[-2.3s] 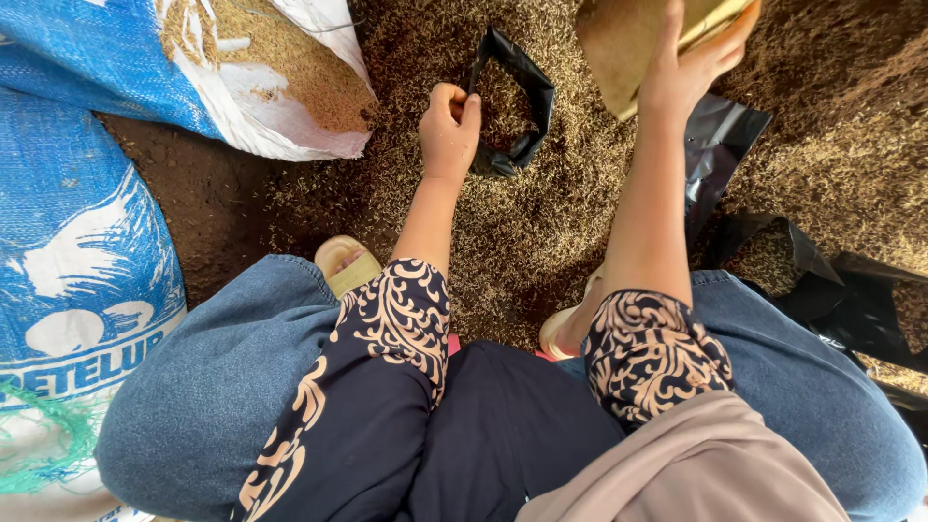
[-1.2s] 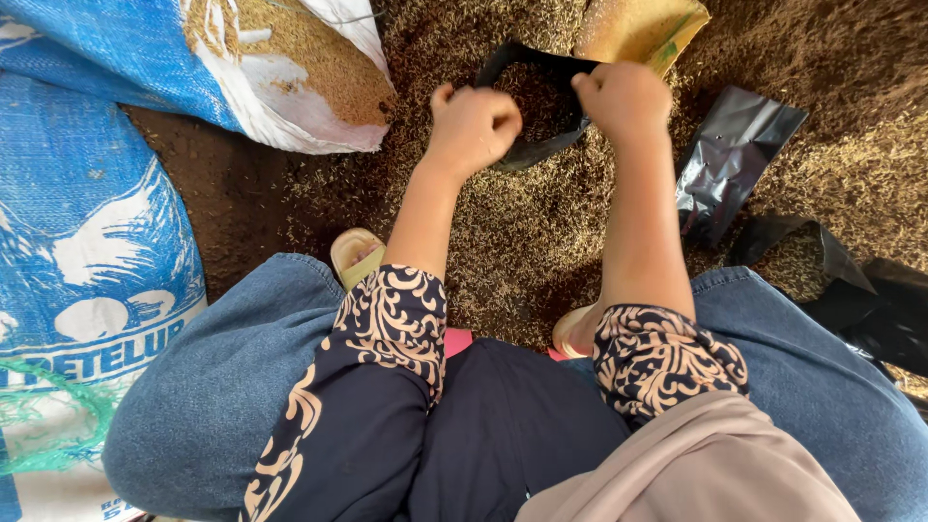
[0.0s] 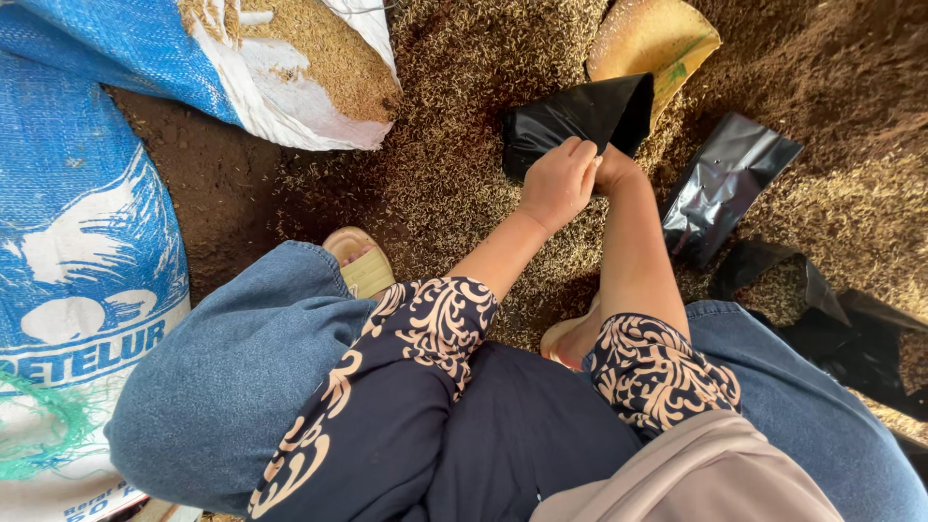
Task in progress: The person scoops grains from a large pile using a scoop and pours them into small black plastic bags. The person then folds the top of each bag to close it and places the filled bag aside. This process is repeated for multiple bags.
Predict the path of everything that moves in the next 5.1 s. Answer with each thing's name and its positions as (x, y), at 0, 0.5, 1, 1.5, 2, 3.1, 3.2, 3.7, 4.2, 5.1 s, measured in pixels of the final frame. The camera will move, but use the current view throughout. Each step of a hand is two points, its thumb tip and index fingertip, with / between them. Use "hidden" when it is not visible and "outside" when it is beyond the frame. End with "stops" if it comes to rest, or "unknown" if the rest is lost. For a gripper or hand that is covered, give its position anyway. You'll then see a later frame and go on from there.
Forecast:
black plastic bag: (574, 125) (573, 138) (590, 147) (594, 122) (584, 125) (585, 124) (590, 121) (548, 124) (540, 110) (550, 113)
left hand: (595, 158)/(588, 159) (508, 116)/(503, 113) (523, 126)/(531, 101) (606, 152)/(561, 123) (579, 162)/(572, 165) (559, 136)/(547, 142) (557, 125)/(538, 126) (510, 102)/(499, 120) (486, 167)/(480, 164) (496, 164)/(485, 166)
right hand: (566, 160)/(566, 159) (593, 106)/(563, 107) (600, 120)/(594, 118) (625, 110)/(599, 104) (583, 120)/(564, 123) (536, 130)/(538, 129) (555, 130)/(558, 127) (597, 131)/(586, 122) (600, 171)/(598, 160) (554, 183)/(561, 187)

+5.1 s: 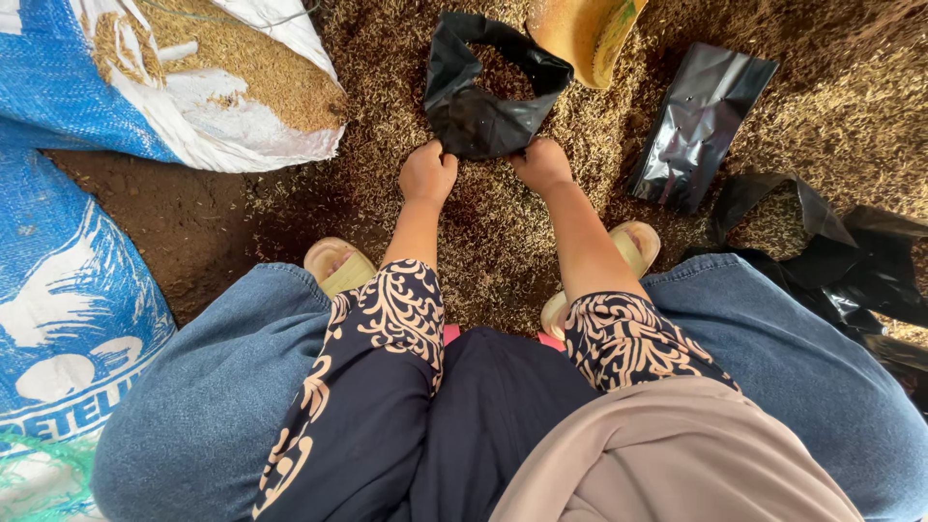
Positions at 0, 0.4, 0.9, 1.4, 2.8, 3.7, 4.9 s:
black plastic bag: (492, 90) (489, 88) (490, 98) (488, 106) (515, 115) (510, 125) (496, 108)
left hand: (449, 153)/(439, 158) (443, 153)/(439, 156) (451, 90)/(443, 95) (461, 121)/(424, 90) (541, 158)/(540, 161) (460, 88)/(453, 75) (468, 140)/(438, 139)
right hand: (512, 159)/(521, 161) (550, 118)/(545, 119) (544, 75)/(546, 64) (535, 84)/(559, 57) (547, 96)/(526, 93) (487, 124)/(501, 92) (555, 79)/(560, 47)

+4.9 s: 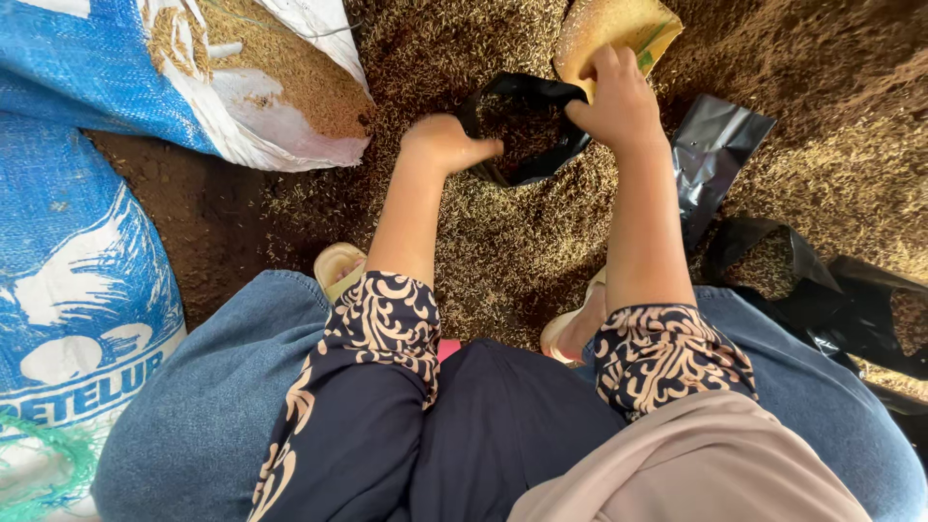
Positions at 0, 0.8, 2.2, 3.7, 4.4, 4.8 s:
yellow plastic scoop: (615, 38) (613, 38) outside (641, 46) (615, 51) (615, 51)
left hand: (495, 156)/(464, 152) (462, 66)/(451, 113) outside (506, 94)/(506, 77) (485, 145)/(476, 159) (494, 127)/(476, 128)
right hand: (584, 105)/(592, 76) (633, 50)/(640, 66) (597, 24)/(627, 0) (649, 43)/outside (586, 104)/(589, 98) (559, 92)/(590, 93)

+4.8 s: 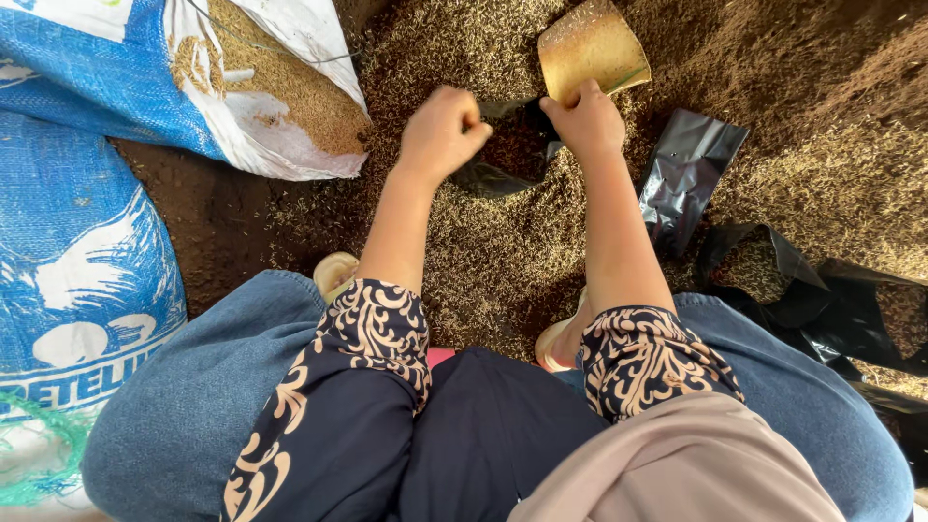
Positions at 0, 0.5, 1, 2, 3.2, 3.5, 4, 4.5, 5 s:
black plastic bag: (506, 146) (508, 133) (497, 130) (502, 133) (498, 139) (501, 143) (494, 135) (497, 138) (511, 144)
left hand: (485, 133)/(469, 134) (477, 126)/(479, 131) (473, 170)/(471, 169) (454, 191)/(439, 172) (437, 188)/(441, 162) (490, 164)/(489, 125) (484, 173)/(480, 173) (485, 174)/(478, 170) (499, 104)/(483, 78)
right hand: (546, 105)/(575, 106) (559, 109)/(562, 98) (513, 129)/(520, 117) (503, 218)/(525, 219) (543, 195)/(557, 195) (533, 105)/(516, 96) (485, 169)/(483, 181) (480, 170)/(481, 166) (542, 138)/(586, 109)

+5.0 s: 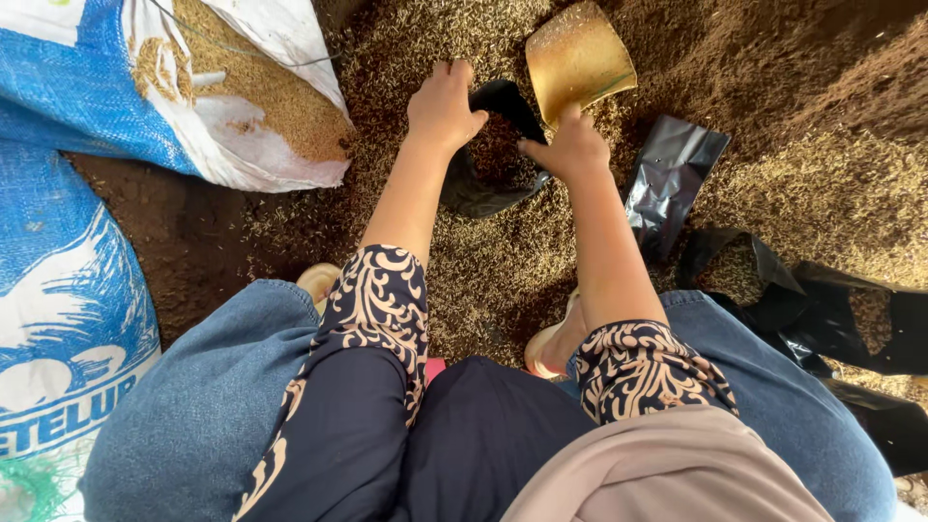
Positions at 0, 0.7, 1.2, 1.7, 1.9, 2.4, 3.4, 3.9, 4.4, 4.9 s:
black plastic bag: (494, 151) (479, 148) (489, 154) (514, 149) (523, 147) (522, 150) (534, 134) (538, 136) (538, 134) (518, 156)
left hand: (482, 110)/(465, 83) (544, 202)/(530, 194) (453, 159)/(434, 163) (490, 143)/(480, 155) (512, 135)/(502, 150) (522, 129)/(513, 145) (537, 146)/(504, 138) (476, 142)/(469, 121) (466, 126)/(460, 120) (512, 105)/(485, 142)
right hand: (525, 144)/(569, 114) (478, 98)/(472, 97) (539, 137)/(542, 111) (504, 154)/(493, 146) (528, 144)/(519, 141) (517, 136)/(504, 138) (540, 129)/(528, 143) (520, 172)/(522, 151) (548, 156)/(547, 131) (530, 125)/(508, 120)

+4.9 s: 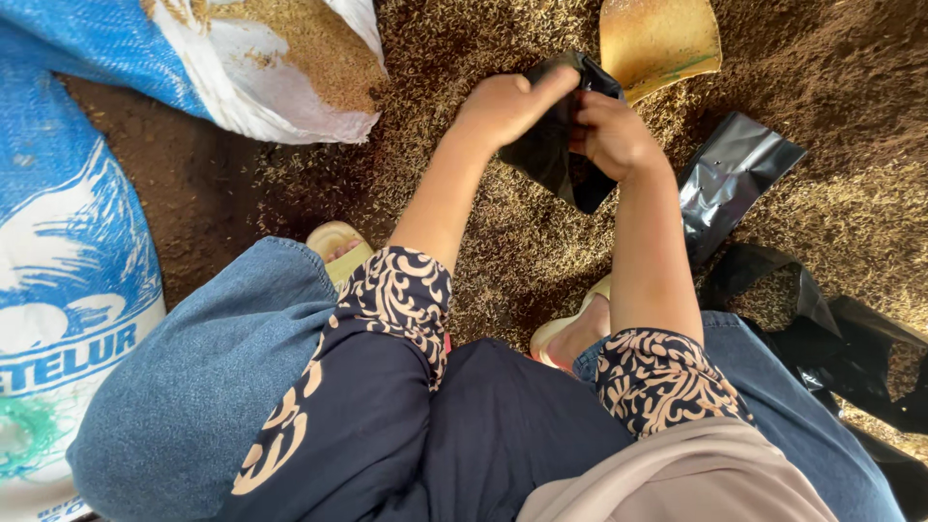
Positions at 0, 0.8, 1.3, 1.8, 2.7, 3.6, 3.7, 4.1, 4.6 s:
black plastic bag: (561, 136) (556, 122) (546, 123) (550, 121) (545, 134) (538, 125) (529, 124) (533, 125) (537, 126)
left hand: (567, 79)/(527, 115) (519, 136)/(507, 142) (510, 130)/(496, 134) (513, 123)/(495, 134) (521, 101)/(485, 87) (507, 130)/(490, 141) (505, 128)/(489, 138) (507, 128)/(484, 133) (502, 104)/(514, 66)
right hand: (581, 105)/(558, 95) (519, 105)/(500, 108) (560, 132)/(567, 108) (521, 140)/(510, 115) (590, 125)/(602, 122) (611, 129)/(616, 106) (598, 114)/(596, 91) (550, 124)/(541, 110) (556, 148)/(533, 119)

